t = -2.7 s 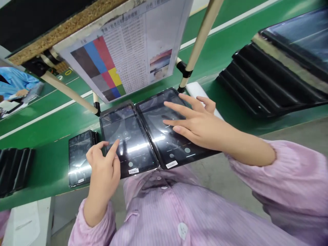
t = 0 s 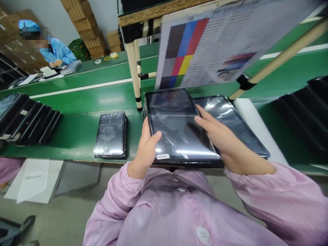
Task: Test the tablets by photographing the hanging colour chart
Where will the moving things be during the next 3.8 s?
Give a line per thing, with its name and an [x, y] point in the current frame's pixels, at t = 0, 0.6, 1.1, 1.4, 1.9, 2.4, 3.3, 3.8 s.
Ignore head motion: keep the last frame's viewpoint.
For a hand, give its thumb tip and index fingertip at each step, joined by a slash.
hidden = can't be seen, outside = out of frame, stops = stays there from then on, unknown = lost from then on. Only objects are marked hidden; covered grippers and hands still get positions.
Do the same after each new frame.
black tablet with white label: [177, 125] [105, 130] [106, 130] [104, 131] stops
left hand: [159, 131]/[151, 115] [85, 140]/[87, 125] [90, 136]/[92, 126] [86, 134]/[89, 127] [172, 142]/[169, 128] [205, 163]/[211, 147] [179, 156]/[195, 142] [173, 153]/[192, 139]
right hand: [195, 116]/[196, 106] [110, 126]/[125, 111] [108, 128]/[122, 118] [108, 135]/[121, 119] [268, 125]/[247, 121] [233, 107]/[228, 97] [267, 140]/[243, 140] [243, 135]/[228, 138]

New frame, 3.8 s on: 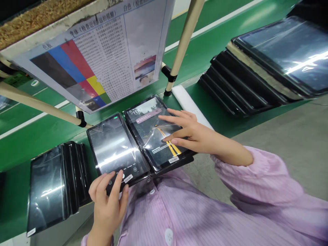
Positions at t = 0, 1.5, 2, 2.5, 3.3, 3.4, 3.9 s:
white foam strip: [197, 115] hidden hidden [190, 120] [244, 126] [245, 126] [193, 108]
left hand: [121, 182]/[121, 172] [118, 190]/[121, 177] [106, 199]/[113, 185] [130, 199]/[134, 183] [171, 166]/[173, 151] [164, 169]/[167, 154] [137, 187]/[137, 174]

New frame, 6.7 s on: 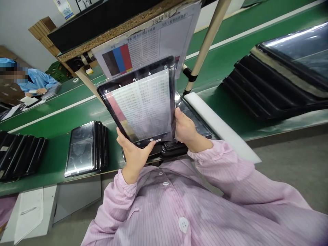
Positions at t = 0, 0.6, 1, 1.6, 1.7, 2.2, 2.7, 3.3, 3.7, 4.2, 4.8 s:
black tablet with white label: [141, 106] [141, 115] [142, 127] [135, 134] [136, 134] [136, 135] [137, 135] [137, 131] stops
black tablet with white label: [192, 122] [192, 122] [192, 122] [192, 122] [192, 122] [192, 122] [178, 115] [188, 105] [146, 105] [143, 104] [145, 111]
left hand: [153, 140]/[116, 128] [118, 140]/[116, 129] [119, 142]/[118, 131] [117, 134]/[117, 129] [117, 133]/[118, 130] [116, 134]/[117, 131] [118, 136]/[119, 131] [126, 144]/[119, 130] [155, 140]/[123, 127] [154, 139]/[122, 130] [126, 143]/[120, 132]
right hand: [175, 107]/[161, 115] [177, 111]/[156, 111] [169, 115]/[158, 80] unknown

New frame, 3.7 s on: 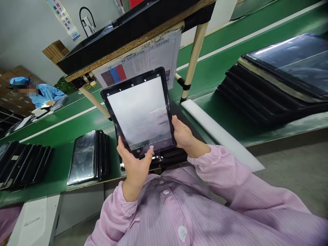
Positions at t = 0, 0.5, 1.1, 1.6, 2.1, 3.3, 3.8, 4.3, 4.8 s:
black tablet with white label: [141, 115] [138, 114] [139, 121] [151, 128] [179, 127] [171, 129] [171, 129] [175, 130] [182, 120]
left hand: [150, 148]/[120, 136] [150, 147]/[119, 139] [122, 151]/[118, 140] [126, 142]/[123, 131] [155, 135]/[149, 126] [129, 145]/[129, 139] [134, 144]/[135, 138] [135, 143]/[134, 135] [120, 146]/[114, 139]
right hand: [173, 114]/[154, 116] [172, 115]/[152, 120] [175, 117]/[153, 117] [186, 106]/[171, 82] [208, 87]/[185, 89] [183, 120]/[174, 120] [186, 122]/[181, 126] [188, 123]/[187, 121] [187, 112]/[181, 105]

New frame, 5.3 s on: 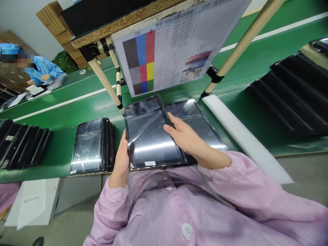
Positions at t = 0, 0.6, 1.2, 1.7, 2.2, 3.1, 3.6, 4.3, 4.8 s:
black tablet with white label: [152, 133] [127, 137] [76, 146] [79, 147] [78, 144] stops
white foam strip: [245, 137] [245, 137] [245, 137] [245, 137] [245, 137] [245, 137] [245, 137] [245, 137] [239, 132]
left hand: [125, 138]/[127, 128] [102, 151]/[101, 134] [57, 154]/[65, 145] [59, 150]/[70, 144] [151, 141]/[152, 135] [159, 122]/[157, 114] [145, 167]/[151, 159] [128, 147]/[123, 139] [131, 132]/[126, 122]
right hand: [163, 125]/[161, 114] [138, 133]/[144, 114] [80, 151]/[92, 133] [84, 155]/[96, 130] [196, 115]/[198, 104] [204, 117]/[196, 112] [212, 151]/[200, 151] [213, 124]/[208, 117] [230, 138]/[241, 127]

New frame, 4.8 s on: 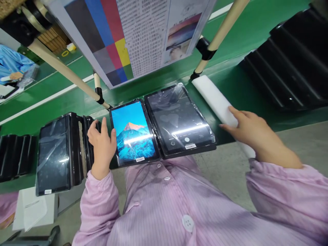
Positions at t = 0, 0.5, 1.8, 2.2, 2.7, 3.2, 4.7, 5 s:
black tablet with white label: [133, 132] [133, 132] [133, 132] [133, 132] [133, 132] [133, 132] [131, 106] [135, 100]
white foam strip: [228, 115] [239, 66] [241, 113] [290, 125] [258, 105] [237, 117] stops
left hand: [114, 131]/[107, 120] [132, 170]/[136, 160] [162, 158]/[166, 146] [186, 152]/[188, 140] [146, 160]/[150, 151] [143, 163]/[144, 151] [110, 150]/[105, 132] [150, 148]/[103, 130]
right hand: [218, 121]/[230, 107] [234, 110]/[244, 83] [240, 114]/[222, 109] [285, 127]/[267, 116] [255, 115]/[254, 102] [205, 125]/[203, 110] [192, 110]/[163, 97] [197, 101]/[156, 99]

